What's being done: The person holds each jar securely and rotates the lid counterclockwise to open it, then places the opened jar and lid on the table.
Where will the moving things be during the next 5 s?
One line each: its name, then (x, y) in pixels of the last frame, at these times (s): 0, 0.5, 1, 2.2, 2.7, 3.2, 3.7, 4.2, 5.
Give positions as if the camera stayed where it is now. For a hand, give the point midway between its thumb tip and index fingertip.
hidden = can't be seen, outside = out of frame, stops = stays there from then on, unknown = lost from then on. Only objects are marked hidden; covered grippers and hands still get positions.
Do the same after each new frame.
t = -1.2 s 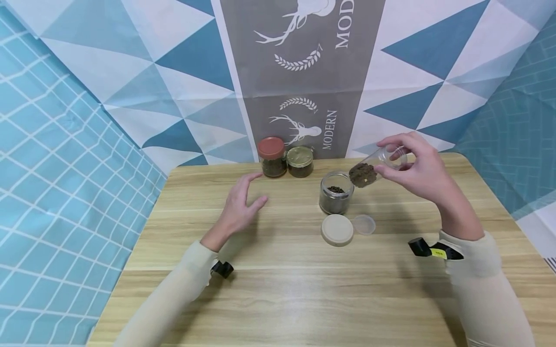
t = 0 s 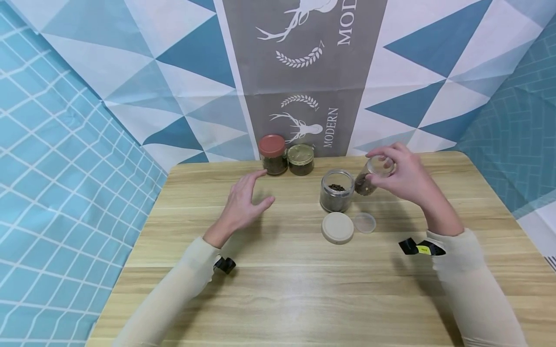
slim clear jar with brown contents: (373, 176) (366, 186) (364, 191) stops
right hand: (365, 168) (358, 178) (357, 183) (354, 182) (356, 176) (346, 170) (327, 166) (307, 165) (288, 147)

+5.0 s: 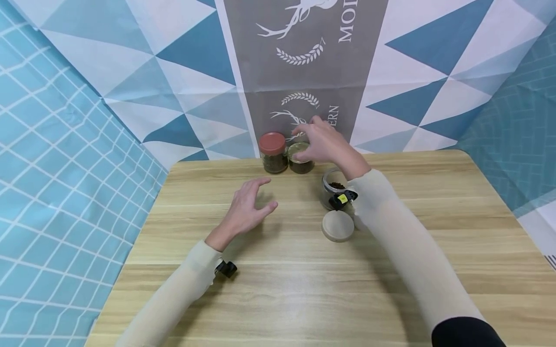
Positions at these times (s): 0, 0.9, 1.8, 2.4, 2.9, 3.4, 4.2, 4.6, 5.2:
short jar with gold lid: (301, 159) (301, 159) (299, 160) (299, 161) (300, 164) (302, 167) (302, 170) (303, 170) (302, 160)
right hand: (289, 145) (284, 143) (287, 157) (288, 165) (290, 167) (288, 167) (287, 170) (287, 169) (288, 158)

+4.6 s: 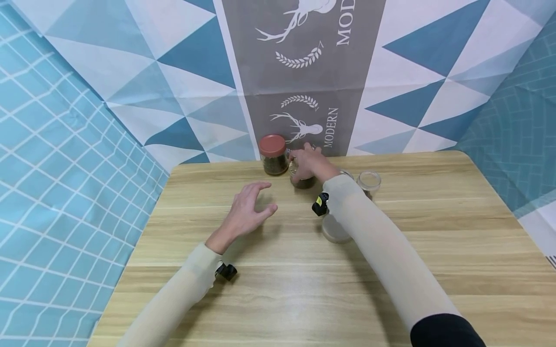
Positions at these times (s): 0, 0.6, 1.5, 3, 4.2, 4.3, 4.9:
short jar with gold lid: (302, 172) (301, 161) (300, 153) (303, 163) (292, 178) stops
left hand: (268, 195) (267, 196) (255, 185) (267, 177) (286, 182) stops
right hand: (287, 171) (288, 160) (289, 149) (292, 155) (284, 172) (282, 174) (278, 180)

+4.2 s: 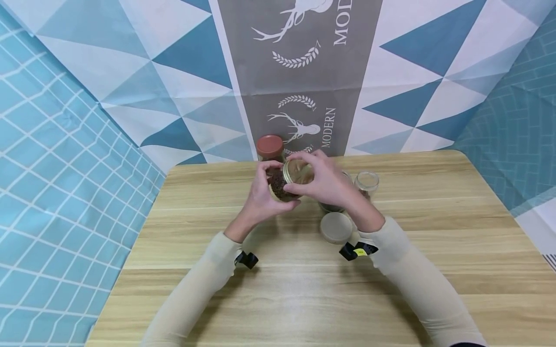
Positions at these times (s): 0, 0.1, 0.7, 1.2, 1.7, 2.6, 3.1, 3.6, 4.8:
short jar with gold lid: (289, 179) (289, 180) (288, 183) (287, 183) (285, 184) (290, 186) (291, 187) (293, 190) (286, 189)
left hand: (284, 182) (285, 184) (284, 185) (284, 185) (281, 185) (287, 187) (288, 188) (289, 193) (283, 189)
right hand: (281, 173) (280, 175) (276, 180) (279, 177) (284, 172) (281, 181) (282, 184) (284, 194) (288, 171)

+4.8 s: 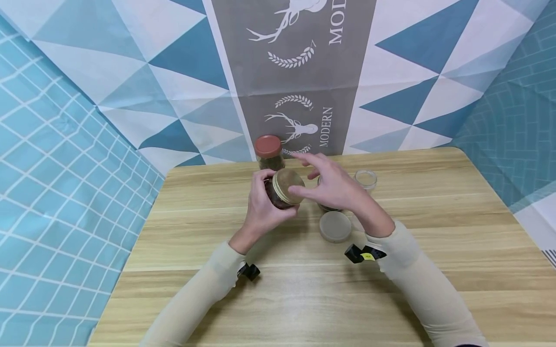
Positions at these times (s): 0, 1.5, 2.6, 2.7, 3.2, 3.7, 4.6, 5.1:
left hand: (281, 189) (289, 191) (290, 195) (290, 195) (289, 193) (286, 193) (291, 193) (292, 194)
right hand: (285, 171) (281, 185) (282, 195) (282, 195) (281, 189) (285, 172) (283, 186) (283, 188)

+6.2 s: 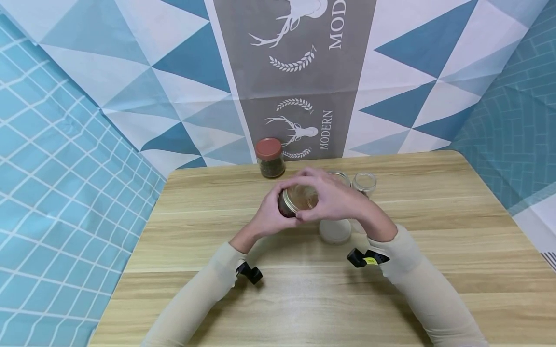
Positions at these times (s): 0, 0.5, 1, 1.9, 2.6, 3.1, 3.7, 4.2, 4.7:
right hand: (287, 203) (285, 205) (292, 189) (286, 183) (284, 191) (284, 198) (287, 207) (284, 202) (288, 185)

